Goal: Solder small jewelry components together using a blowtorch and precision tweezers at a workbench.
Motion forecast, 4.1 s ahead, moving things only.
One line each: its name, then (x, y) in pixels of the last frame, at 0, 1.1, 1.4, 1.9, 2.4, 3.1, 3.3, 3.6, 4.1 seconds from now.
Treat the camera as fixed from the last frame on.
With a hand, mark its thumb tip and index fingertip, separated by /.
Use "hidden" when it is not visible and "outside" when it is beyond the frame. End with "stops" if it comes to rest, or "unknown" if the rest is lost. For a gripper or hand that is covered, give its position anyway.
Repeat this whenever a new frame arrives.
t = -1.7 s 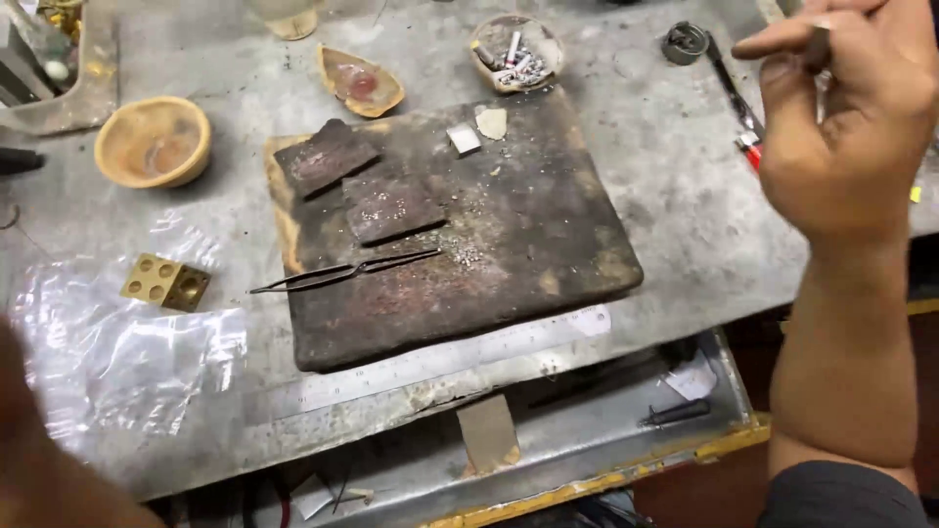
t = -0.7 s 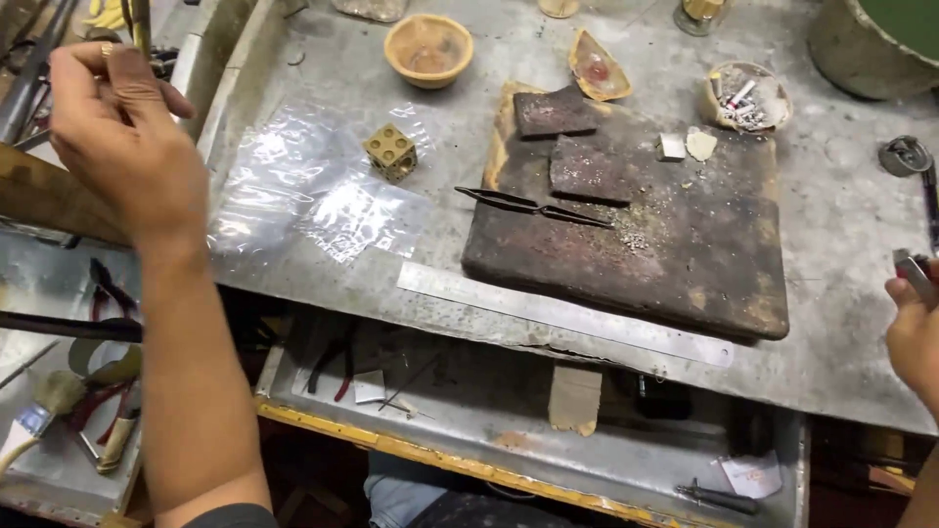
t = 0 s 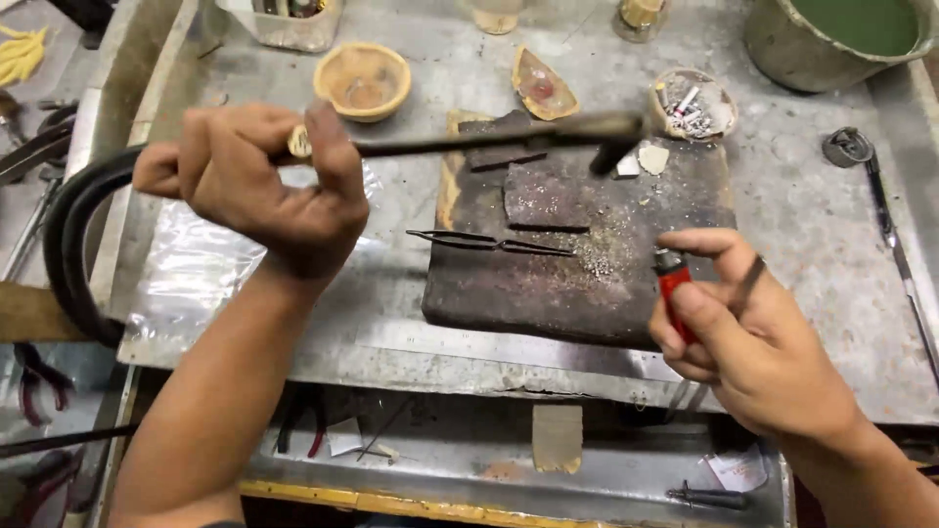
brass blowtorch with black hose: (403, 147) (438, 135) (475, 115) (542, 82) (568, 74) (525, 40) (521, 50) (522, 46) (525, 38)
red lighter: (676, 293) (750, 226) hidden hidden hidden hidden hidden hidden hidden
long steel tweezers: (728, 323) (728, 197) (728, 171) (715, 191) (710, 195) (702, 150) (704, 147) (696, 162) (691, 164)
left hand: (304, 109)/(301, 150) (338, 130)/(321, 165) (340, 140)/(327, 173) (365, 149)/(344, 171) (367, 153)/(348, 174) (345, 123)/(328, 144) (356, 147)/(333, 152) (357, 154)/(332, 160) (357, 140)/(333, 157)

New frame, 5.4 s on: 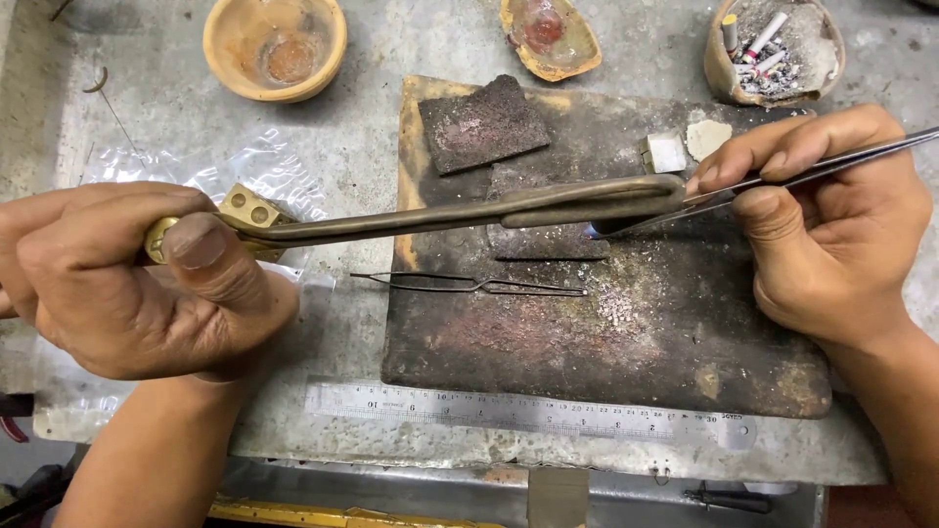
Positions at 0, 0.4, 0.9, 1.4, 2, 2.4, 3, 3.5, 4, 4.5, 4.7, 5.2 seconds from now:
brass blowtorch with black hose: (359, 227) (363, 233) (362, 231) (355, 222) (355, 222) (354, 219) (331, 221) (342, 224) stops
long steel tweezers: (770, 180) (769, 181) (769, 179) (767, 178) (767, 177) (764, 178) (758, 151) (743, 156) stops
left hand: (186, 220)/(184, 214) (195, 222)/(189, 215) (184, 222)/(186, 216) (178, 221)/(175, 208) (177, 217)/(179, 212) (177, 217)/(178, 207) (136, 218)/(145, 204) (165, 214)/(183, 216) stops
right hand: (757, 194)/(792, 168) (753, 195)/(791, 168) (755, 192)/(790, 165) (755, 191)/(792, 163) (746, 187)/(788, 164) (754, 188)/(794, 162) (727, 162)/(771, 134) stops

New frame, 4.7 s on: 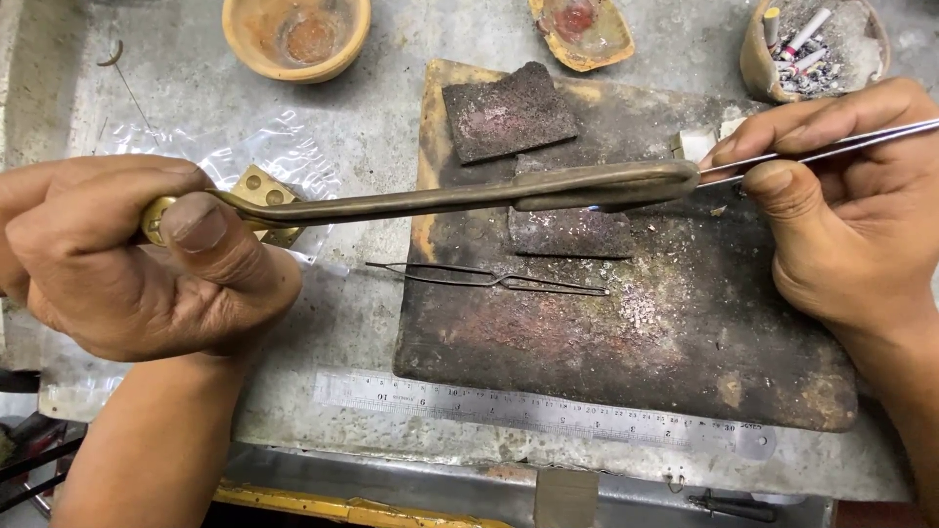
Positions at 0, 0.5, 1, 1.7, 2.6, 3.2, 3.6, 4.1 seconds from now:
brass blowtorch with black hose: (364, 208) (365, 208) (363, 208) (378, 263) (368, 205) (372, 208) (371, 200) (370, 198)
long steel tweezers: (785, 158) (785, 157) (783, 157) (800, 209) (782, 179) (773, 182) (770, 166) (768, 162)
left hand: (189, 191)/(209, 193) (189, 194)/(205, 190) (181, 197)/(192, 185) (188, 239)/(185, 219) (167, 190)/(202, 202) (175, 196)/(209, 202) (166, 196)/(202, 206) (172, 192)/(202, 203)
right hand: (765, 165)/(811, 138) (763, 164)/(810, 137) (764, 165)/(811, 138) (782, 221)/(828, 190) (768, 175)/(811, 150) (778, 172)/(816, 151) (775, 159)/(804, 139) (772, 152)/(801, 137)

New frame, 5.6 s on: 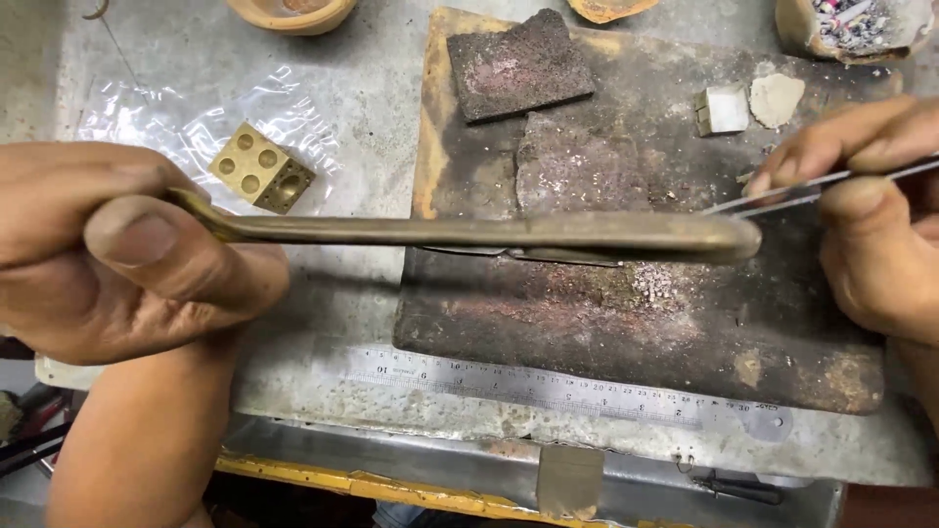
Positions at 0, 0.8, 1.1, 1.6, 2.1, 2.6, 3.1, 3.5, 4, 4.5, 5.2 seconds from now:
brass blowtorch with black hose: (374, 232) (396, 243) (403, 259) (402, 253) (402, 276) (398, 265) (402, 264) (402, 264) (400, 262) (399, 263) (398, 234)
long steel tweezers: (814, 186) (823, 201) (817, 201) (815, 201) (805, 205) (805, 207) (804, 208) (804, 207) (809, 202) stops
left hand: (145, 194)/(151, 175) (206, 206)/(196, 186) (216, 216)/(196, 195) (196, 219)/(193, 187) (247, 229)/(196, 199) (220, 221)/(189, 196) (213, 229)/(194, 202) (208, 234)/(197, 203) (207, 217)/(192, 197) (208, 208)/(193, 194) (201, 196)/(196, 181)
right hand: (863, 189)/(852, 161) (828, 210)/(863, 176) (841, 203)/(862, 168) (824, 211)/(849, 178) (826, 212)/(852, 172) (822, 212)/(846, 175) (819, 210)/(845, 178) (816, 209)/(844, 178) (815, 213)/(846, 174) stops

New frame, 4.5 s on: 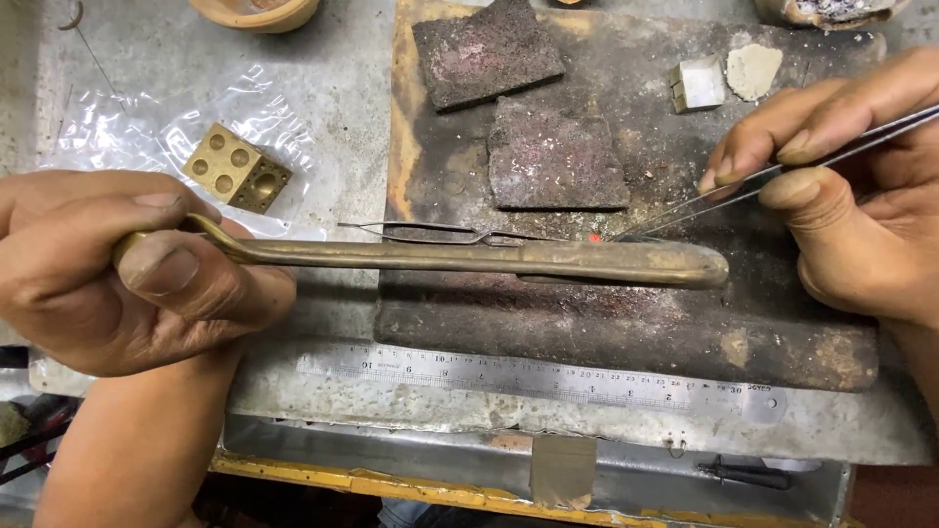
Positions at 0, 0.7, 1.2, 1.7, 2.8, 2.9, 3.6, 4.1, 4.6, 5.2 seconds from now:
brass blowtorch with black hose: (370, 255) (365, 226) (374, 248) (372, 247) (375, 236) (376, 240) (377, 249) (373, 240) (374, 240) (376, 247)
left hand: (167, 206)/(153, 193) (155, 193)/(157, 180) (178, 211)/(162, 195) (175, 209)/(162, 194) (181, 206)/(185, 188) stops

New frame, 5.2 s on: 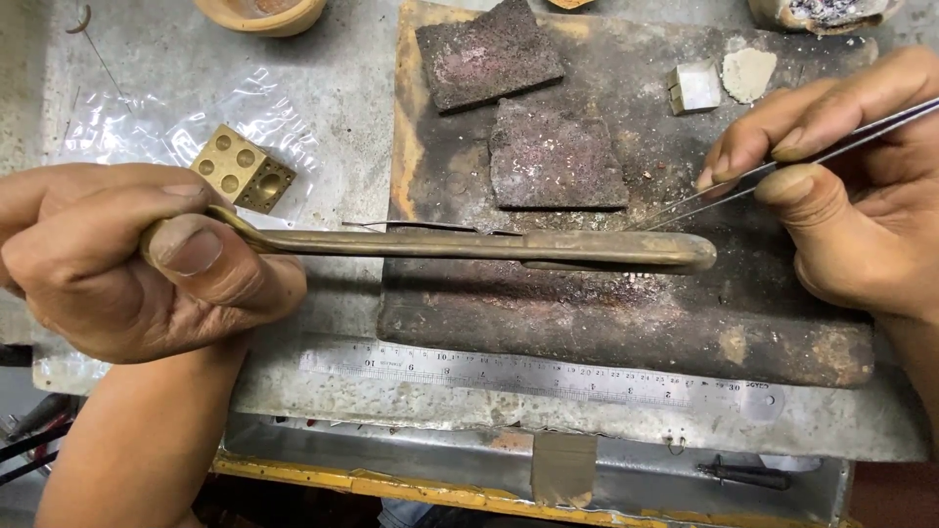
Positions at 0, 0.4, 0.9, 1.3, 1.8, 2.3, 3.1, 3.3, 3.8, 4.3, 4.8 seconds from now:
brass blowtorch with black hose: (379, 245) (371, 224) (357, 194) (375, 255) (330, 199) (388, 254) (379, 252) (380, 257) (379, 252) stops
long steel tweezers: (781, 169) (780, 167) (788, 165) (807, 139) (822, 169) (796, 186) (802, 182) stops
left hand: (187, 212)/(190, 189) (171, 192)/(176, 182) (123, 159)/(184, 202) (235, 221)/(214, 194) (216, 185)/(205, 190) (278, 220)/(234, 201) (262, 211)/(211, 182) (279, 225)/(209, 188) (255, 210)/(211, 185) (243, 203)/(208, 182) (250, 205)/(221, 190)
right hand: (781, 181)/(812, 137) (781, 183)/(813, 136) (816, 165)/(833, 134) (909, 109)/(912, 91) (860, 158)/(866, 130) (779, 179)/(822, 158) (771, 180)/(809, 161) stops

